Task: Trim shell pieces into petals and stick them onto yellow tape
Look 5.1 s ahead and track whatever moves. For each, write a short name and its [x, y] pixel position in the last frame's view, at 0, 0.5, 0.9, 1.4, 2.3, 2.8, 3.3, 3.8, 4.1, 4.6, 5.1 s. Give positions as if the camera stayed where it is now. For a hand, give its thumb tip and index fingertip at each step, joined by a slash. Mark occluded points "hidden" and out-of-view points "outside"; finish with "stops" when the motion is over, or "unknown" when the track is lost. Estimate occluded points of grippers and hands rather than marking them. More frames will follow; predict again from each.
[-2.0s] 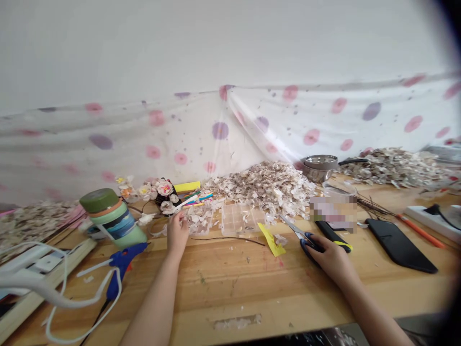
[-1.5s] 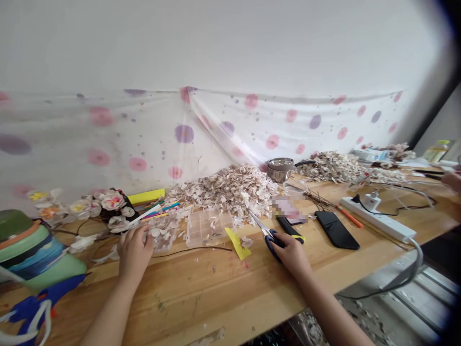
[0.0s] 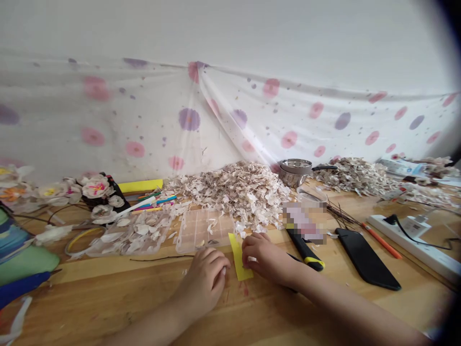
yellow tape strip: [239, 257] [239, 257] [234, 248] [219, 248] [219, 249] [218, 248] [219, 248] [222, 251] stops
small pale shell piece: [246, 255] [244, 252] [242, 250] [237, 246] hidden hidden hidden hidden hidden hidden hidden
left hand: [221, 268]/[231, 271] [216, 265]/[223, 269] [222, 267]/[224, 260] [225, 258]/[225, 267] [222, 258]/[225, 265] [223, 259]/[224, 266] [224, 259]/[225, 266] [227, 259]/[228, 265] [226, 260]/[228, 265] [227, 262]/[230, 267] [231, 271]/[232, 288]
right hand: [247, 262]/[244, 266] [235, 263]/[243, 253] [238, 239]/[241, 247] [235, 243]/[236, 244] [232, 253]/[229, 254] [231, 258]/[225, 254] [231, 254]/[226, 256] [232, 256]/[227, 260] [233, 254]/[226, 257] [234, 257]/[231, 260] [231, 265]/[233, 267]

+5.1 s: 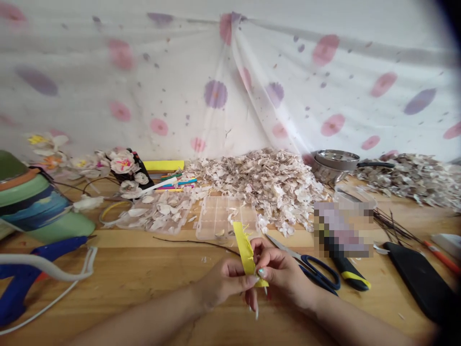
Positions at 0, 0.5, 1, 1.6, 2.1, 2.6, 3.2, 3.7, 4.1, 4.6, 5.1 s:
yellow tape strip: [248, 254] [247, 254] [247, 254] [251, 258] [247, 255] [248, 253] [249, 254] [249, 257] [240, 245] [241, 245] [244, 247]
left hand: [260, 280]/[259, 296] [260, 277]/[257, 294] [258, 274]/[257, 294] [263, 286]/[263, 299] [258, 278]/[259, 295] [258, 277]/[259, 294] [260, 279]/[253, 302] [262, 280]/[258, 301] [253, 268]/[250, 287] [253, 269]/[249, 287] [257, 275]/[252, 292]
right hand: [261, 273]/[262, 275] [260, 269]/[259, 272] [261, 271]/[254, 277] [263, 289]/[266, 283] [260, 271]/[255, 275] [268, 272]/[257, 264] [266, 267]/[257, 265] [263, 273]/[266, 271] [261, 264]/[258, 262] [262, 271]/[259, 263] [262, 275]/[256, 268]

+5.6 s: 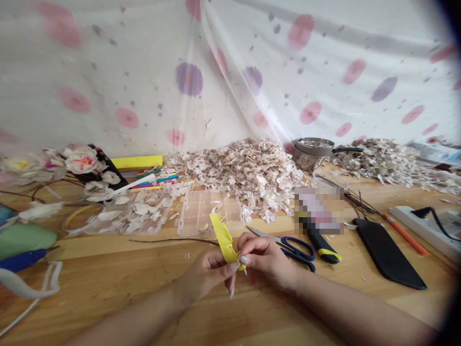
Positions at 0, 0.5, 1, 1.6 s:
left hand: [240, 265]/[235, 285] [242, 269]/[235, 290] stops
right hand: [242, 261]/[241, 261] [243, 264]/[244, 266] [242, 265]/[244, 266] [241, 272]/[237, 265]

